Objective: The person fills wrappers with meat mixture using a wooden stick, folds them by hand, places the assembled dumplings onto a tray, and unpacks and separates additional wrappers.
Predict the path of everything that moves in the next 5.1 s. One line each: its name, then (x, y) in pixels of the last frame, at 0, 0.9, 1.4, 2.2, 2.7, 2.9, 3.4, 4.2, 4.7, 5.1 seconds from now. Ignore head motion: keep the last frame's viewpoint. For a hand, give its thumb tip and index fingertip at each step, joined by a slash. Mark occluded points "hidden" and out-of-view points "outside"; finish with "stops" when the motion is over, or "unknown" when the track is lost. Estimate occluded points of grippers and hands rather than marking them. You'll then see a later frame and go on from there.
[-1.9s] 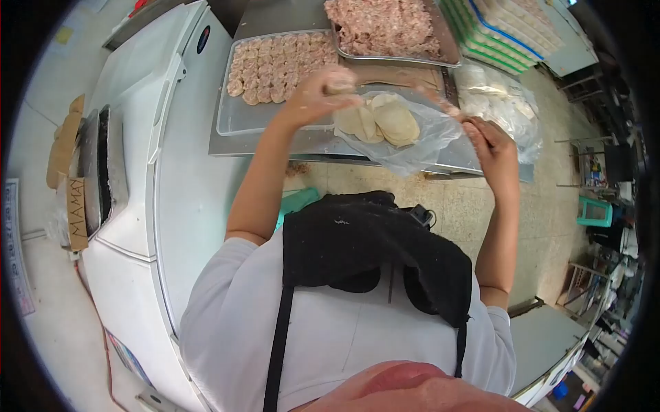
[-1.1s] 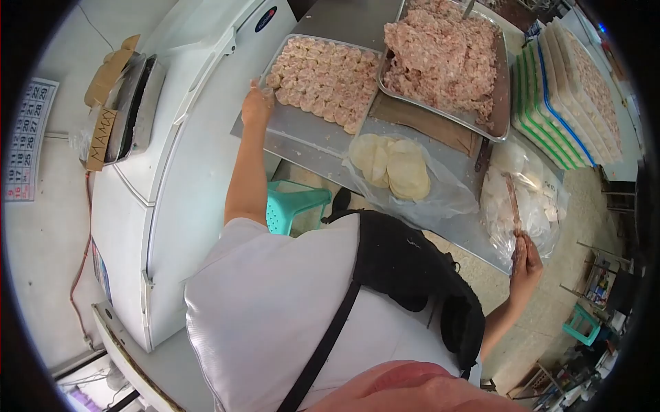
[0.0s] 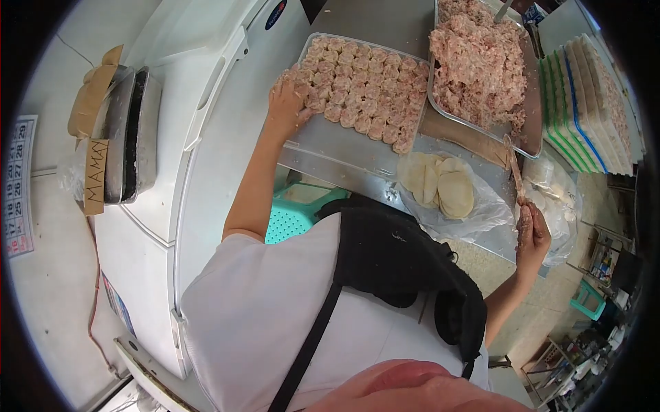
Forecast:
wooden stick: (515, 168) (523, 180) (534, 150) (519, 160) (505, 184) (471, 184) (482, 180) (527, 132) (484, 39) (487, 94)
metal tray of meat mixture: (483, 72) (483, 72) (483, 72) (491, 94) stops
stack of round wrappers: (438, 184) (438, 184) (438, 184) (438, 184) (446, 186) (440, 184) (457, 190) (470, 195) (464, 191) (464, 191)
clear plastic bag: (469, 206) (469, 206) (469, 206) (469, 206) (469, 206) (451, 216) (460, 219) (476, 214) stops
left hand: (311, 112)/(307, 85) (279, 105)/(278, 89) (403, 90)/(399, 66) (442, 122)/(435, 108) (433, 190)/(443, 173) (426, 192)/(436, 178) (459, 199)/(465, 185) (478, 211)/(485, 202) (465, 98)/(446, 62) (463, 99)/(447, 66)
right hand: (524, 211)/(522, 201) (523, 206)/(526, 198) (540, 176)/(544, 172) (516, 186)/(528, 190) (506, 204)/(512, 197) (473, 212)/(483, 194) (486, 216)/(490, 203) (547, 164)/(545, 154) (506, 45)/(509, 48) (500, 100)/(508, 104)

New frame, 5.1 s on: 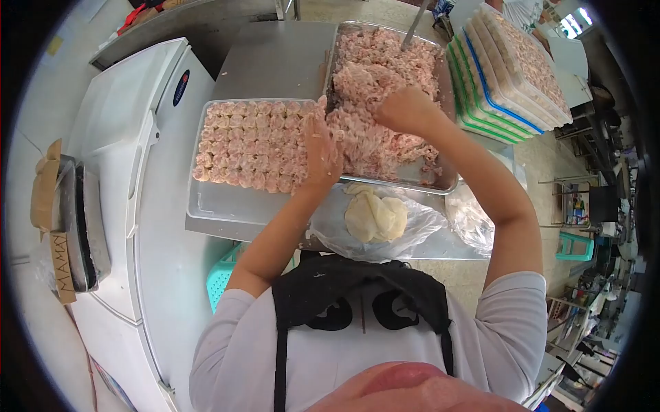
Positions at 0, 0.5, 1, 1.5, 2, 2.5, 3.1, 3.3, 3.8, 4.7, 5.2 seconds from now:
wooden stick: (371, 116) (433, 114) (388, 80) (417, 145) (361, 73) (416, 138) (404, 162) (424, 149) (402, 82) (440, 102) (444, 142)
left hand: (340, 135)/(320, 106) (350, 131)/(337, 100) (352, 132)/(339, 101) (354, 135)/(341, 102) (351, 131)/(333, 100) (351, 132)/(341, 104) (334, 119)/(330, 96) (336, 121)/(326, 97) (340, 121)/(326, 96) (343, 121)/(331, 98) (328, 119)/(324, 99)
right hand: (386, 117)/(397, 117) (446, 112)/(457, 114) (393, 78)/(403, 78) (430, 148)/(439, 148) (375, 75)/(384, 75) (424, 145)/(438, 146) (416, 166)/(429, 170) (429, 152)/(437, 152) (406, 82)/(420, 79) (453, 104)/(471, 108) (467, 147)/(470, 151)

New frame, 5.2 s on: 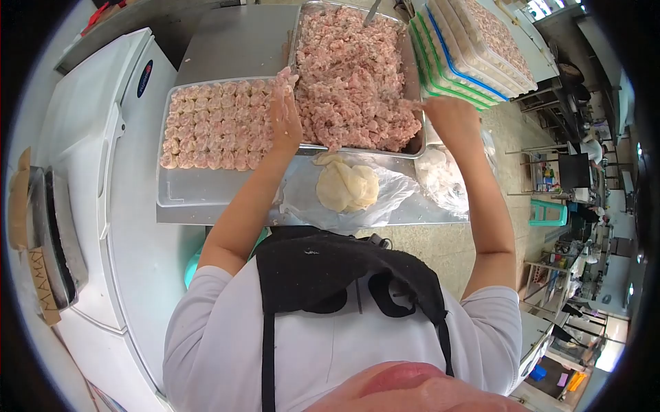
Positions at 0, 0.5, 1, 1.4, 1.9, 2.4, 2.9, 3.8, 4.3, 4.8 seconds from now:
wooden stick: (410, 105) (393, 120) (400, 54) (365, 85) (398, 44) (367, 89) (390, 67) (403, 97) (417, 131) (415, 128)
left hand: (295, 88)/(290, 71) (309, 90)/(298, 73) (307, 94)/(295, 73) (313, 94)/(297, 71) (310, 94)/(297, 73) (311, 92)/(295, 72) (313, 93)/(298, 73) (313, 94)/(300, 75) (345, 136)/(347, 118) (348, 186)/(353, 173)
right hand: (434, 109)/(437, 112) (397, 123)/(412, 124) (411, 52)/(418, 56) (383, 87)/(387, 89) (405, 45)/(409, 48) (378, 91)/(387, 91) (398, 64)/(402, 65) (416, 98)/(418, 101) (431, 139)/(430, 141) (426, 136)/(436, 145)

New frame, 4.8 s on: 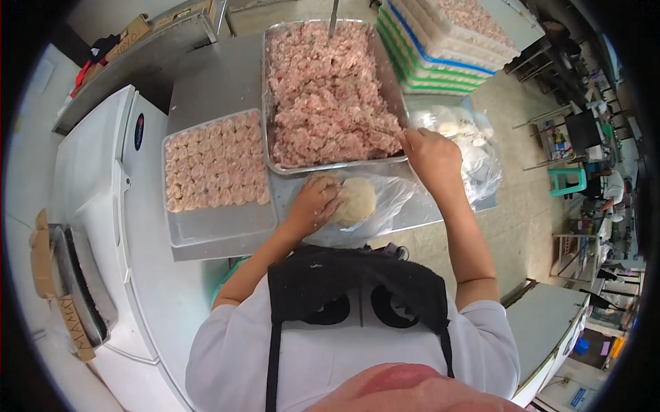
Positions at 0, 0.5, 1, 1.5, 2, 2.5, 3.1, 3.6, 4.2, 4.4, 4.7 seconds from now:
wooden stick: (390, 132) (389, 120) (337, 134) (375, 91) (310, 157) (302, 159) (330, 141) (372, 86) (311, 154) (316, 162) (324, 147)
dumpling wrapper: (328, 187) (325, 179) (291, 194) (269, 207) (264, 208) (271, 206) (261, 200) (256, 215) (279, 208) (286, 199) (290, 196)
left hand: (340, 202)/(342, 189) (325, 181)/(327, 173) (290, 189)/(291, 178) (242, 199)/(259, 189) (240, 201)/(255, 190) (261, 196)/(271, 188) (248, 193)/(254, 183) (247, 209)/(249, 200) (274, 200)/(280, 192) (278, 193)/(286, 183) (287, 192)/(294, 181)
right hand: (403, 138)/(416, 144) (402, 124)/(410, 128) (366, 130)/(369, 130) (387, 92)/(399, 91) (326, 162)/(330, 162) (321, 161)/(325, 159) (356, 126)/(367, 126) (381, 84)/(391, 87) (329, 150)/(334, 148) (334, 161)/(345, 162) (336, 150)/(345, 146)

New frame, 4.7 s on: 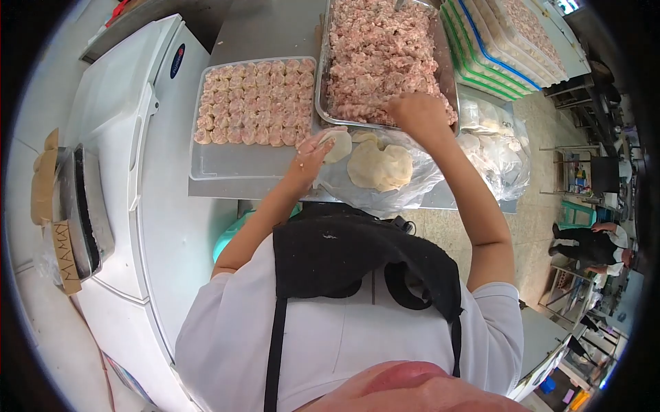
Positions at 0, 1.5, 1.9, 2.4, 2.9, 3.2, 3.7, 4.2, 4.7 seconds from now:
wooden stick: (379, 106) (433, 109) (440, 106) (431, 117) (381, 114) (376, 99) (381, 114) (424, 104) (453, 104)
dumpling wrapper: (335, 145) (403, 102) (402, 99) (342, 98) (298, 105) (312, 101) (348, 93) (371, 93) (399, 87)
left hand: (334, 140)/(342, 132) (363, 81)/(397, 78) (370, 78)/(401, 74) (364, 105)/(335, 81) (310, 116)/(294, 90) (330, 117)/(316, 77) (360, 116)/(361, 93) (384, 105)/(374, 83) (407, 103)/(398, 78)
right hand: (391, 111)/(400, 111) (460, 125)/(455, 117) (467, 124)/(463, 114) (452, 116)/(459, 118) (397, 124)/(398, 122) (402, 110)/(401, 113) (410, 134)/(407, 124) (450, 120)/(449, 114) (478, 123)/(474, 113)

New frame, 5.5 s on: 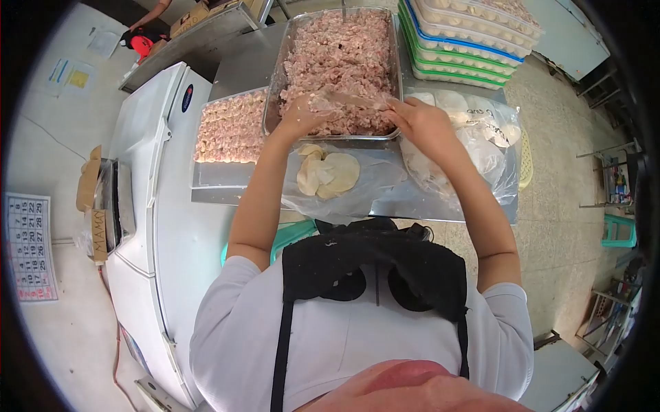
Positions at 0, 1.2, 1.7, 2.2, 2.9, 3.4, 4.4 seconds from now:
wooden stick: (358, 101) (266, 133) (318, 142) (357, 175) (357, 180) (348, 156) (341, 114)
dumpling wrapper: (320, 103) (251, 130) (226, 173) (249, 160) (253, 154) (256, 161) hidden
left hand: (333, 114)/(326, 98) (262, 141)/(259, 123) (232, 178)/(228, 160) (260, 172)/(250, 147) (261, 167)/(253, 147) (252, 171)/(251, 149) (294, 173)/(296, 167)
right hand: (391, 115)/(392, 103) (296, 149)/(300, 139) (324, 171)/(325, 166) (355, 215)/(360, 204) (353, 222)/(359, 210) (345, 196)/(351, 185) (348, 114)/(358, 115)

